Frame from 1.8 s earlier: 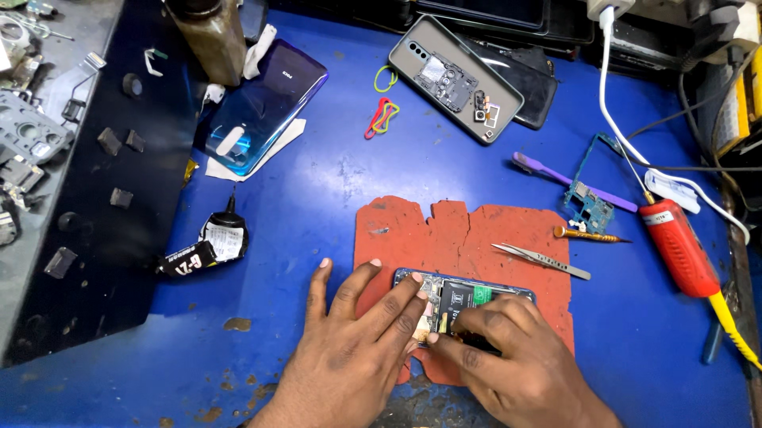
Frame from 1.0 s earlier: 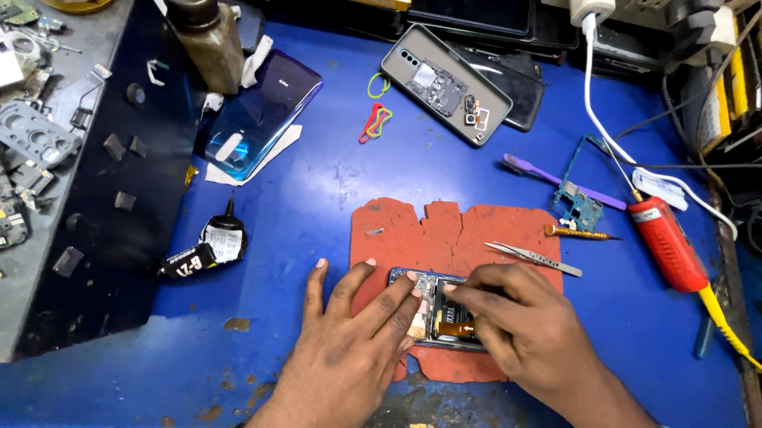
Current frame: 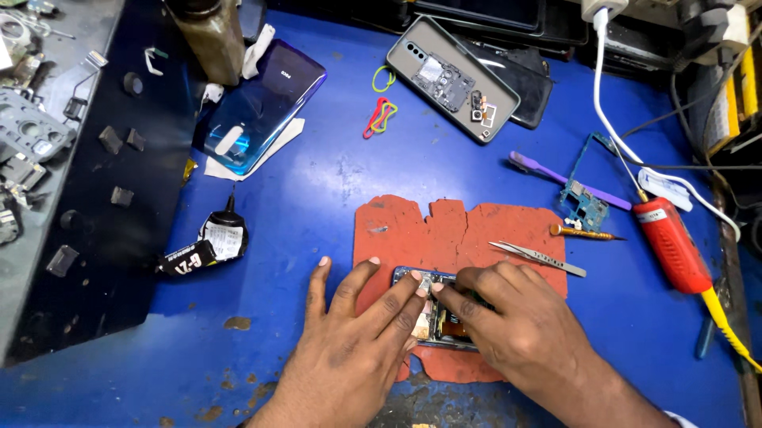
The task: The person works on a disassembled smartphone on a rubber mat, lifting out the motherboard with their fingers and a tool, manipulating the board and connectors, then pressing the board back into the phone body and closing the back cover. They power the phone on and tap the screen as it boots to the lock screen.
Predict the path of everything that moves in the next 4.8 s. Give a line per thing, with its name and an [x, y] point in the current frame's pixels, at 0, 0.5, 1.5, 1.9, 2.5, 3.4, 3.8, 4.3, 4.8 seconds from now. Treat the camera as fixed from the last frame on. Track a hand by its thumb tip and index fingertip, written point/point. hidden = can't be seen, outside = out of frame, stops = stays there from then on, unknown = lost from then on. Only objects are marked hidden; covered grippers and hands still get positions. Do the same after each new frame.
open smartphone with exposed battery: [461, 311] [460, 310] [458, 326] [458, 333] [457, 338] stops
silver metal tweezers: [539, 258] [539, 258] [582, 251] [601, 248] [525, 313] [511, 316] stops
left hand: [405, 353]/[416, 299] [405, 347]/[415, 298] [393, 360]/[408, 299] [400, 367]/[407, 308] [418, 361]/[414, 323] [420, 362]/[413, 322] [422, 361]/[419, 320] [427, 363]/[423, 319] [427, 363]/[423, 314]
right hand: [468, 324]/[442, 289] [475, 304]/[448, 275] [544, 247]/[551, 221] [571, 257]/[557, 221] [486, 320]/[490, 312] [475, 319]/[476, 317] stops

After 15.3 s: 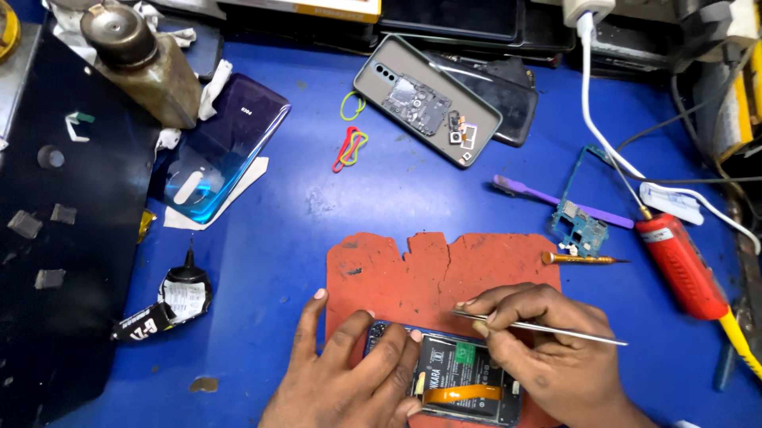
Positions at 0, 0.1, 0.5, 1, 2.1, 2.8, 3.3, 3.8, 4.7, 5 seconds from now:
silver metal tweezers: [539, 328] [542, 328] [565, 313] [515, 352] [494, 393] [491, 391] [476, 401] [467, 401] stops
left hand: [418, 399]/[409, 343] [425, 408]/[407, 340] [404, 396]/[399, 325] [366, 391]/[377, 359] [407, 406]/[416, 385] [406, 413]/[411, 384] [406, 417]/[408, 378] [402, 415]/[423, 383] [394, 398]/[408, 375] [396, 392]/[406, 369]
right hand: [490, 331]/[496, 322] [491, 330]/[496, 321] [505, 309]/[514, 303] [496, 324]/[480, 310] [463, 379]/[444, 353] [467, 375]/[445, 349] [457, 384]/[432, 356] [448, 396]/[424, 361] [451, 396]/[430, 363] [454, 394]/[431, 361]

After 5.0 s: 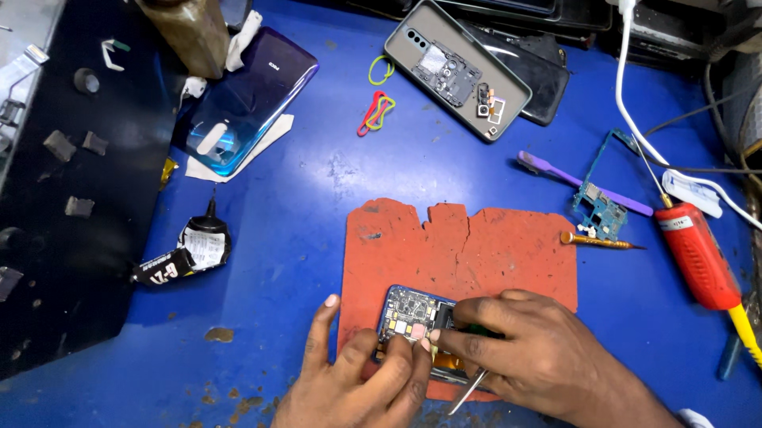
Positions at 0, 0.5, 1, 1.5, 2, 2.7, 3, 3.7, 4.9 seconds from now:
open smartphone with exposed battery: [450, 339] [453, 339] [453, 341] [453, 332] [452, 329] [449, 327] [448, 327] [462, 296] [440, 287]
silver metal tweezers: [479, 379] [522, 279] [505, 272] [515, 256] stops
left hand: [402, 364]/[415, 342] [385, 377]/[407, 337] [400, 385]/[415, 351] [397, 381]/[411, 360] [386, 392]/[413, 353] [377, 386]/[406, 347] [381, 386]/[405, 345] [442, 310]/[441, 289] [448, 255]/[437, 257]
right hand: [461, 369]/[441, 336] [510, 285]/[501, 265] [497, 284]/[498, 262] [512, 341]/[512, 320] [473, 389]/[474, 337] [468, 382]/[476, 331] [470, 379]/[476, 333] [487, 318]/[495, 282] [469, 304]/[469, 257]

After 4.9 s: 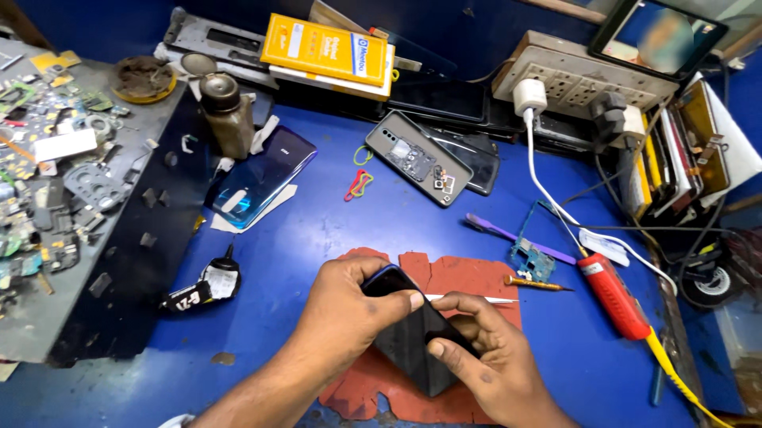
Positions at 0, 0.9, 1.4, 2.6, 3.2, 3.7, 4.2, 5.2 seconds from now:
open smartphone with exposed battery: [412, 331] [412, 332] [414, 332] [411, 333] [411, 333] [410, 321] [417, 336] [432, 263]
left hand: [416, 299]/[407, 302] [414, 301]/[407, 304] [416, 299]/[409, 303] [414, 301]/[405, 306] [416, 299]/[408, 302] [408, 293]/[406, 289] [422, 350]/[424, 318] [407, 247]/[417, 211]
right hand: [439, 348]/[437, 307] [435, 350]/[434, 307] [437, 349]/[435, 307] [433, 350]/[432, 309] [435, 350]/[433, 309] [449, 337]/[430, 298] [471, 358]/[413, 322] [444, 309]/[478, 222]

